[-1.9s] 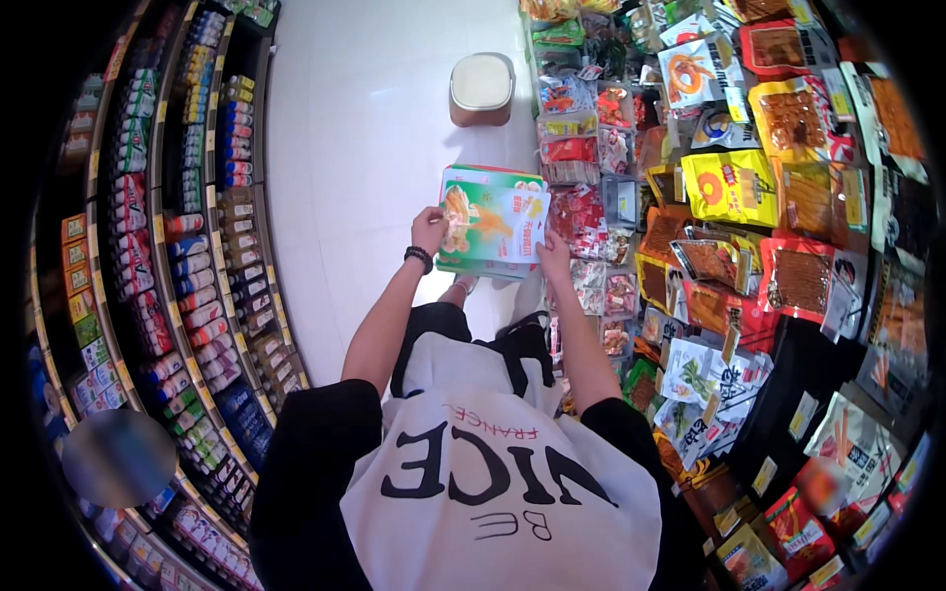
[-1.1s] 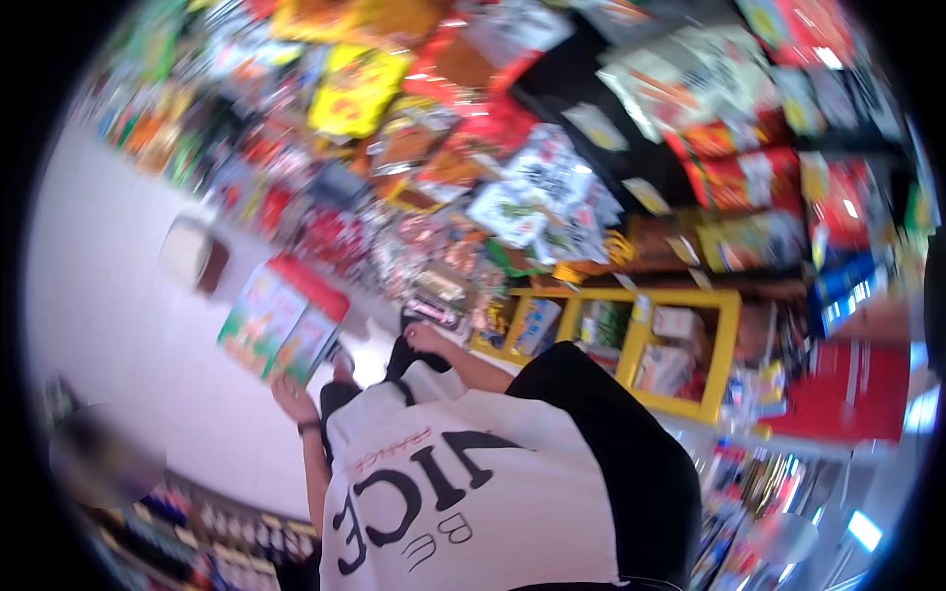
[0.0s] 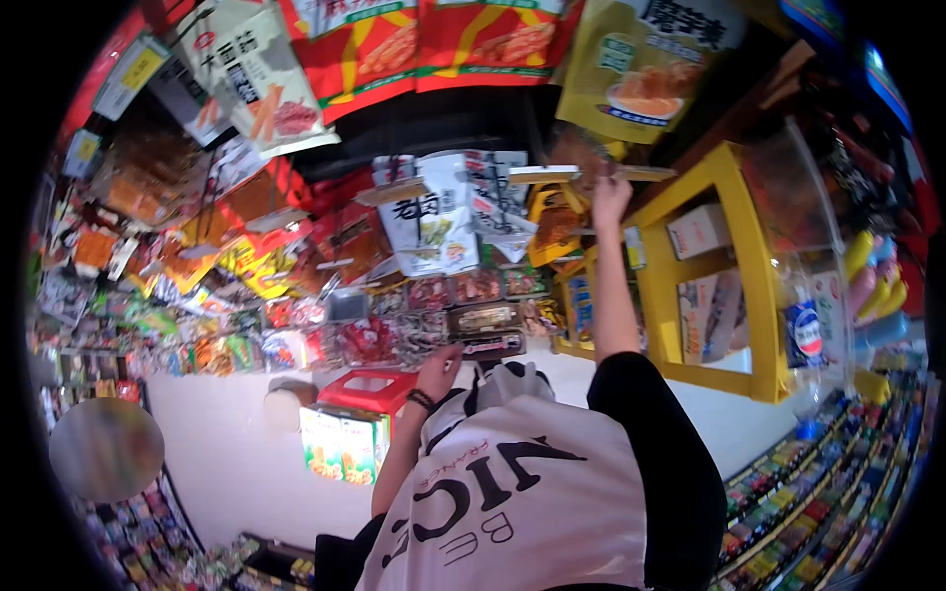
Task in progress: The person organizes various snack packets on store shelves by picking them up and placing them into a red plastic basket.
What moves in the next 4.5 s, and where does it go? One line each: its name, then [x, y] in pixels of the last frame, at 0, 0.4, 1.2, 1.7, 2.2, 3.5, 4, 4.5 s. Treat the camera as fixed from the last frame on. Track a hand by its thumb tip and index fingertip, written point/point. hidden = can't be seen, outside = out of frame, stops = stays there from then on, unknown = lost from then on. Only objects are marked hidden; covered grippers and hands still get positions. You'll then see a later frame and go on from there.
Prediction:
red spicy strip packet: [251, 199] [251, 199] [272, 186] [271, 204] [286, 352] [372, 422] [379, 419] [387, 416]
left hand: [457, 358]/[460, 349] [444, 357]/[447, 349] [387, 415]/[386, 407] [344, 418]/[342, 408] [297, 388]/[293, 370] [356, 465]/[353, 466] [360, 472]/[349, 474] [366, 476]/[356, 481]
right hand: [603, 168]/[603, 167] [614, 187]/[614, 179] [315, 217]/[323, 204] [318, 227]/[323, 227] [319, 386]/[325, 387] [371, 410]/[373, 405] [381, 403]/[383, 397] [394, 403]/[390, 392]

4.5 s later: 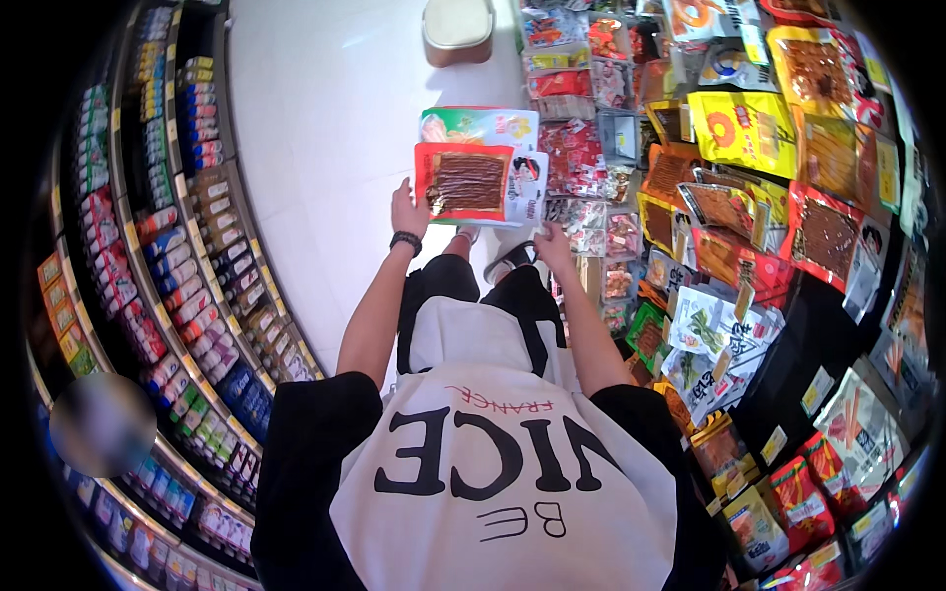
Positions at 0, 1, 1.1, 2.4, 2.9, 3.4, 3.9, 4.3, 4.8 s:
red spicy strip packet: [477, 183] [473, 205] stops
red spicy strip packet: [828, 241] [814, 221] [814, 217] [610, 218] [477, 209] [481, 151] [476, 154] [471, 152] [474, 140]
left hand: [419, 200]/[403, 181] [635, 262]/[642, 253] [640, 262]/[647, 252] [555, 160]/[529, 110] [422, 190]/[421, 182] [428, 165]/[423, 160] [408, 170]/[403, 167] [403, 164]/[397, 160] [403, 158]/[400, 151]
right hand: [531, 235]/[539, 223] [800, 244]/[801, 248] [801, 241]/[802, 247] [647, 215]/[649, 207] [560, 208]/[537, 199] [542, 149]/[541, 137] [547, 186]/[554, 176] [544, 240]/[545, 234] [542, 224]/[540, 221]

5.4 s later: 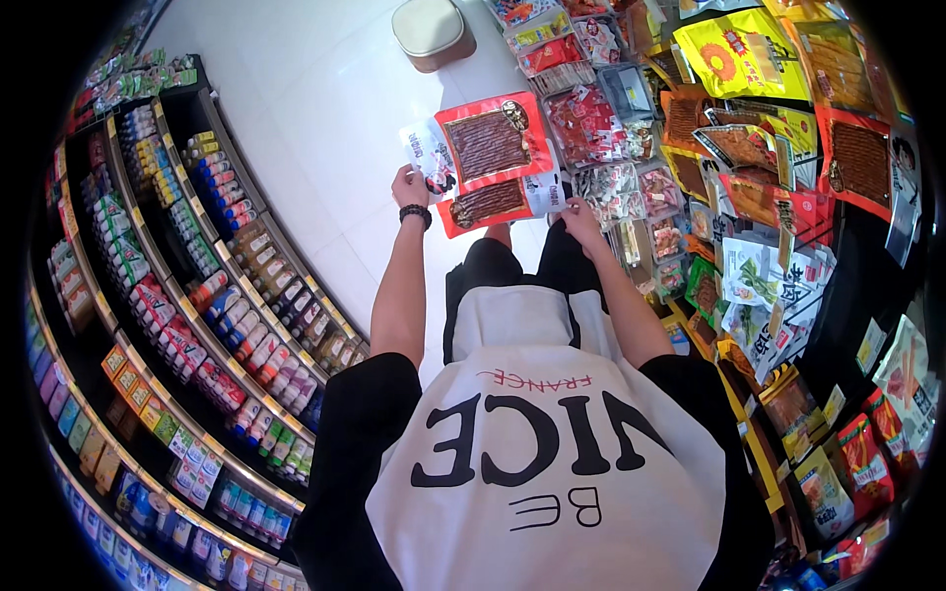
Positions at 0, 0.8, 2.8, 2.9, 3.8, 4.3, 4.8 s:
red spicy strip packet: [866, 164] [866, 164] [818, 213] [804, 216] [559, 200] [590, 212] [499, 230]
left hand: [419, 172]/[415, 167] [435, 218]/[434, 216] [654, 238]/[659, 217] [658, 235]/[666, 212] [487, 215]/[501, 198] [500, 216]/[456, 174] [446, 218]/[449, 211]
right hand: [563, 212]/[566, 202] [550, 197]/[551, 184] [812, 262]/[817, 253] [791, 269]/[798, 259] [616, 233]/[612, 204] [619, 203]/[617, 192] [561, 209]/[554, 197]

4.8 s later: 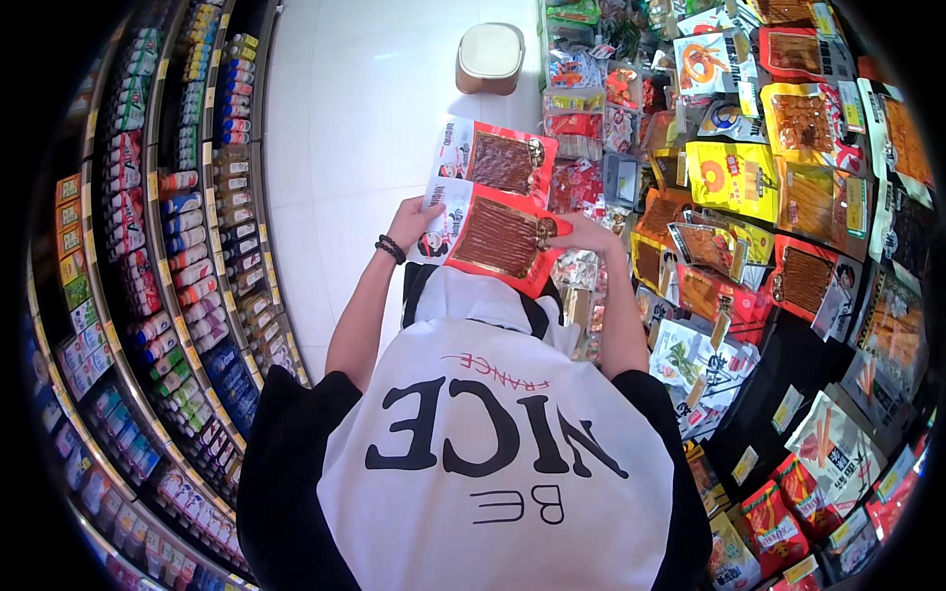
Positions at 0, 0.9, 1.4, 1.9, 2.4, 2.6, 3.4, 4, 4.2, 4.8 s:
red spicy strip packet: [492, 235] [491, 197] [504, 193] [495, 210] stops
red spicy strip packet: [811, 282] [811, 282] [811, 282] [805, 283] [793, 309] [757, 295] [524, 172] [494, 163] [503, 159] [491, 155]
left hand: [445, 210]/[448, 206] [431, 189]/[421, 182] [473, 204]/[478, 195] [650, 271]/[655, 264] [652, 281]/[656, 273] [675, 299]/[686, 278] [456, 178]/[459, 156] [440, 176]/[439, 162] [446, 170]/[439, 152] [540, 195]/[542, 190]
right hand: [548, 239]/[543, 230] [550, 209]/[553, 201] [612, 255]/[609, 250] [798, 311]/[802, 321] [792, 337]/[793, 335] [747, 333]/[754, 322] [574, 199]/[577, 185] [536, 193]/[544, 173] [552, 217]/[560, 203] [678, 236]/[674, 229]

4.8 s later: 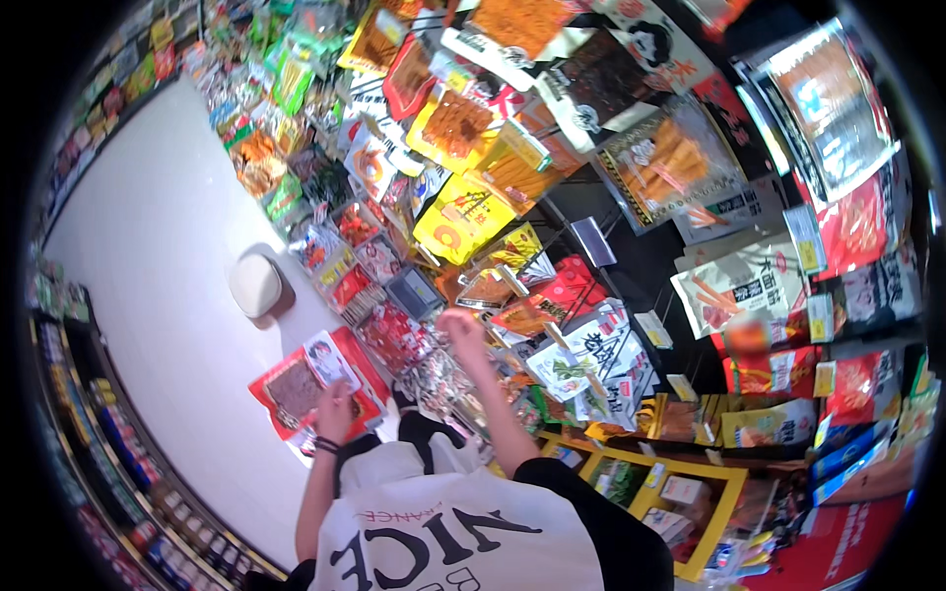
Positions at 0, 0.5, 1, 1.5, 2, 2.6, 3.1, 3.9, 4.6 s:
orange snack packet: [520, 163] [513, 165] [502, 196] [484, 162] [484, 162] [382, 403] [344, 437] [321, 408] [325, 412]
left hand: [343, 387]/[344, 381] [445, 352]/[446, 347] [425, 316]/[427, 308] [424, 347]/[428, 339] [393, 356]/[394, 346] [346, 392]/[308, 368] [315, 447]/[312, 440] [289, 425]/[283, 416] [287, 429]/[284, 420]
right hand: [450, 317]/[444, 316] [526, 187]/[537, 191] [538, 231]/[537, 228] [520, 192]/[508, 179] [486, 180]/[481, 173] [393, 364]/[386, 361] [378, 390]/[376, 392] [400, 397]/[395, 397] [405, 402]/[402, 398]

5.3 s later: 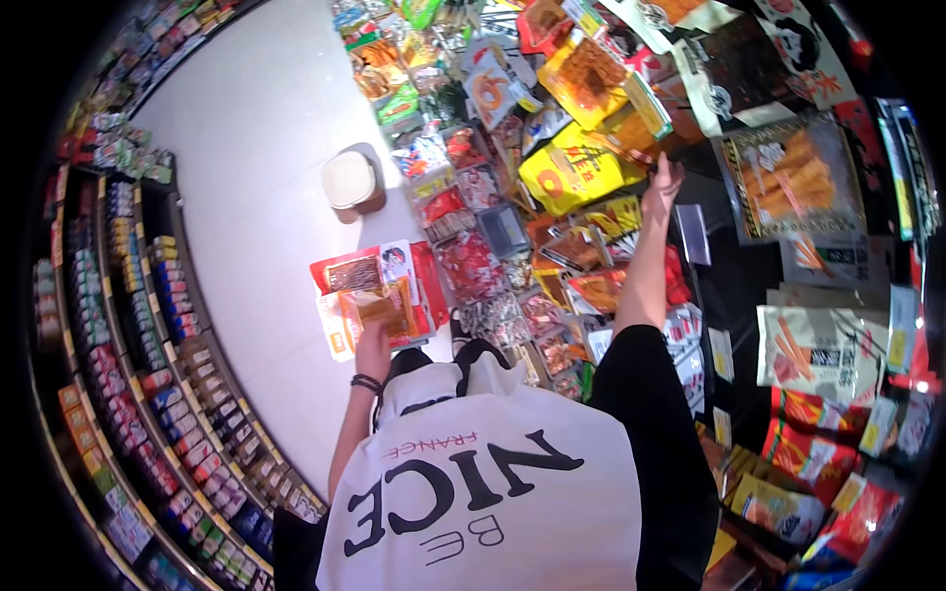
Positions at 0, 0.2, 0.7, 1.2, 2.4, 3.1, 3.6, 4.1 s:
orange snack packet: [645, 130] [627, 122] [600, 165] [450, 201] [366, 290] stops
left hand: [384, 333]/[385, 326] [416, 344]/[418, 337] [416, 320]/[418, 312] [366, 317]/[372, 306] [336, 320]/[338, 319] [325, 323]/[320, 320] [407, 313]/[408, 306] [427, 325]/[428, 319]
right hand: [665, 155]/[673, 157] [655, 151]/[649, 145] [634, 196]/[624, 178] [512, 227]/[511, 223] [405, 281]/[406, 267] [478, 330]/[476, 329] [505, 223]/[500, 223] [603, 108]/[604, 119]

